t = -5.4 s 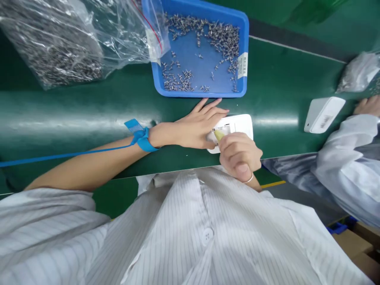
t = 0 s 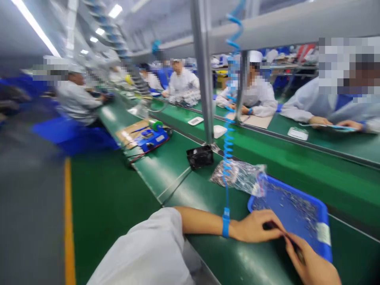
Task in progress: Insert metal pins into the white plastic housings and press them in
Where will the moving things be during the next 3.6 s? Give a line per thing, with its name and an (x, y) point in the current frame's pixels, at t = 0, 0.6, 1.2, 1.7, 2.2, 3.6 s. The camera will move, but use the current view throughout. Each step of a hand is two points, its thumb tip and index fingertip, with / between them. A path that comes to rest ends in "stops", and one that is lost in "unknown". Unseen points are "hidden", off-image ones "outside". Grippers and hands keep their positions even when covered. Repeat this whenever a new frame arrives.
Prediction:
left hand: (285, 238)/(284, 235) (282, 234)/(284, 238) outside/(312, 280) outside/(315, 271) outside/(313, 277) outside/(308, 270)
right hand: (286, 245)/(284, 236) outside outside outside outside (339, 262)/(312, 277)

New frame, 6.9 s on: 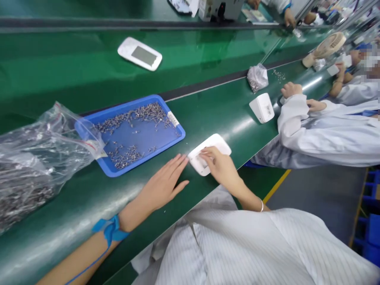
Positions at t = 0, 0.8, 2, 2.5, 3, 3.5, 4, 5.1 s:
white plastic housing: (209, 154) (193, 162) (194, 159) (194, 159) (194, 159) (194, 160) (192, 161) (195, 168)
left hand: (189, 181)/(189, 160) (187, 180)/(183, 155) unknown
right hand: (205, 155)/(203, 151) (190, 170)/(186, 168) (177, 174)/(174, 174) (167, 178)/(165, 171) (173, 176)/(171, 171) (187, 169)/(188, 166) (184, 170)/(186, 166) (197, 156)/(181, 159)

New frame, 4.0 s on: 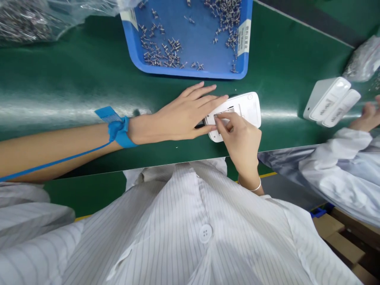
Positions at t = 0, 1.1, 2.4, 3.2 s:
white plastic housing: (234, 115) (228, 125) (218, 123) (216, 121)
yellow-handled press tool: hidden (242, 122) (232, 112) (225, 110)
left hand: (219, 129)/(233, 98) (218, 119)/(231, 104) (222, 123)/(230, 96) (219, 122)/(230, 98)
right hand: (218, 119)/(219, 118) (283, 109)/(229, 103) (316, 111)/(240, 71) (321, 82)/(242, 65)

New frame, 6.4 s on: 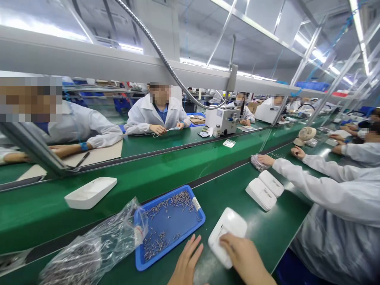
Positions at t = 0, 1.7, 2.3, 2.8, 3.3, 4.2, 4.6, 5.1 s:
white plastic housing: (227, 236) (204, 264) (210, 265) (212, 263) (213, 264) (211, 275) stops
yellow-handled press tool: hidden hidden hidden hidden hidden (189, 268) (187, 267) (179, 273)
left hand: (207, 279)/(201, 243) (198, 273)/(200, 244) outside/(203, 243) outside/(202, 244) outside/(203, 245) (200, 274)/(200, 243) stops

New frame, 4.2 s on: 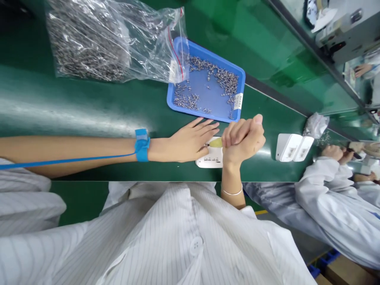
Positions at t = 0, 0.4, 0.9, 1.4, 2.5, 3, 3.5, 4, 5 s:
yellow-handled press tool: (218, 142) (218, 141) (212, 140) (211, 145) (219, 143) (215, 144) (214, 142) (218, 143) (214, 144)
right hand: (261, 117)/(241, 140) (259, 116)/(240, 141) (251, 119)/(229, 144) (247, 134)/(228, 158) (268, 122)/(245, 149) (264, 132)/(237, 155) (263, 119)/(238, 145) (268, 122)/(245, 147) (265, 125)/(239, 151)

